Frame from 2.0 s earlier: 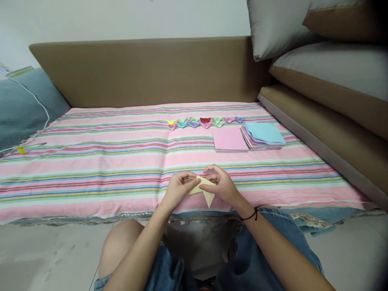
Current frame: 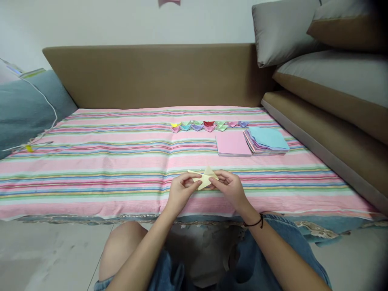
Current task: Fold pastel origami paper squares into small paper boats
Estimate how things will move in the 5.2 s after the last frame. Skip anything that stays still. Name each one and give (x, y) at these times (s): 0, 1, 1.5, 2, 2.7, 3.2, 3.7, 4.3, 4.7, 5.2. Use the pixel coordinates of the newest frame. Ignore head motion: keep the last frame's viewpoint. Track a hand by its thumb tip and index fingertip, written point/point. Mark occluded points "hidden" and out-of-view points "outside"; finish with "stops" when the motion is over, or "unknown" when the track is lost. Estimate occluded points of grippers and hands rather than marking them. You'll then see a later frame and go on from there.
pale yellow origami paper: (205, 178) (203, 195) (202, 192) (205, 185) (206, 176) stops
left hand: (203, 182)/(202, 178) (200, 183)/(191, 175) (199, 181)/(190, 171) (204, 187)/(198, 171) (203, 180)/(203, 182) (202, 179)/(202, 181) (202, 179)/(199, 184) (209, 184)/(195, 176) stops
right hand: (209, 179)/(208, 175) (205, 186)/(209, 187) (209, 179)/(209, 185) (209, 182)/(216, 178) (210, 179)/(208, 177) (207, 183)/(209, 179) (206, 183)/(208, 180) (210, 179)/(212, 178) stops

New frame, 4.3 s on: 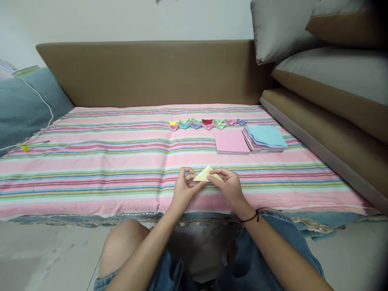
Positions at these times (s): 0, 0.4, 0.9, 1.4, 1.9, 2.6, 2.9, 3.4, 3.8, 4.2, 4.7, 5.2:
left hand: (207, 182)/(193, 174) (206, 180)/(192, 176) (206, 181)/(192, 173) (205, 181)/(192, 172) (204, 182)/(202, 173) (205, 179)/(201, 182) (203, 179)/(201, 182) (198, 176)/(196, 174) (207, 181)/(206, 173) (206, 180)/(206, 172) stops
right hand: (208, 177)/(210, 175) (207, 178)/(210, 176) (206, 179)/(210, 176) (207, 177)/(218, 169) (208, 178)/(219, 168) (209, 175)/(220, 166) (208, 176)/(219, 167) (205, 177)/(204, 173) (206, 176)/(206, 173) stops

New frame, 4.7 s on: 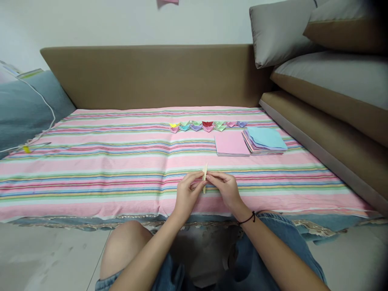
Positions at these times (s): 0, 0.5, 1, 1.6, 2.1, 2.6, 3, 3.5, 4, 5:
pale yellow origami paper: (205, 176) (206, 174) (207, 174) (206, 173) (208, 174) (207, 175) (207, 175) (205, 176) (205, 178) (217, 177)

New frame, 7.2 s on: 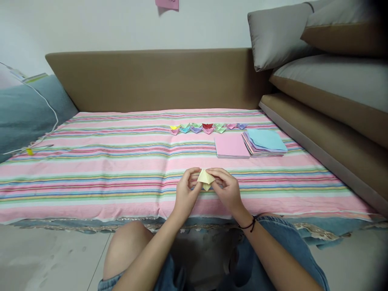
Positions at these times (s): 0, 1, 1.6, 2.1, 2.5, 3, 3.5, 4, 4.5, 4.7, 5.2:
pale yellow origami paper: (206, 179) (213, 184) (208, 181) (207, 183) (206, 188) (203, 180) stops
left hand: (201, 181)/(201, 170) (210, 189)/(207, 173) (206, 188)/(210, 176) (207, 185)/(207, 181) (204, 181)/(193, 179) (200, 177)/(198, 174) (202, 179)/(198, 174) (204, 185)/(199, 174) (202, 181)/(191, 175) (202, 180)/(193, 175) (204, 185)/(204, 179)
right hand: (211, 179)/(205, 173) (214, 182)/(211, 176) (214, 182)/(207, 171) (210, 182)/(213, 171) (207, 185)/(209, 175) (209, 180)/(207, 171) (208, 181)/(206, 179) (207, 184)/(206, 185) (207, 181)/(206, 184) (208, 180)/(206, 183) (211, 180)/(210, 176)

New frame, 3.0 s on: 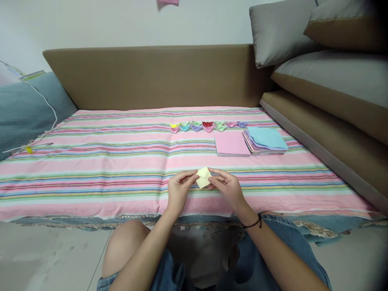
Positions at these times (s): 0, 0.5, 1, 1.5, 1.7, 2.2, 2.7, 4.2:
left hand: (200, 175)/(198, 172) (201, 178)/(198, 172) (204, 183)/(199, 172) (202, 179)/(191, 173) (202, 179)/(192, 173) (204, 183)/(204, 177) (205, 188)/(204, 178) (209, 187)/(208, 176)
right hand: (209, 178)/(206, 169) (208, 179)/(206, 177) (207, 182)/(206, 184) (207, 179)/(206, 182) (208, 179)/(206, 181) (211, 178)/(210, 174) (214, 178)/(211, 170) (209, 179)/(210, 183)

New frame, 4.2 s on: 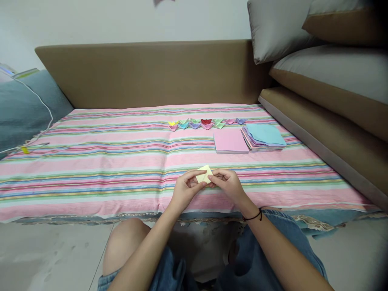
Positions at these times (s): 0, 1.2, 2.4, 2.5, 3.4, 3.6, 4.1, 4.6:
pale yellow origami paper: (204, 175) (209, 178) (201, 174) (201, 173) (206, 178) (203, 184) (209, 186) (202, 175)
left hand: (208, 184)/(207, 173) (208, 181)/(206, 168) (206, 181)/(199, 185) (206, 181)/(201, 183) (205, 179)/(207, 180) (205, 180)/(202, 182) (209, 187)/(210, 184) (204, 180)/(201, 173)
right hand: (208, 176)/(209, 179) (209, 176)/(209, 179) (209, 173)/(208, 171) (207, 177)/(206, 169) (209, 176)/(215, 170) (206, 180)/(212, 172) (209, 176)/(213, 168) (209, 176)/(207, 170)

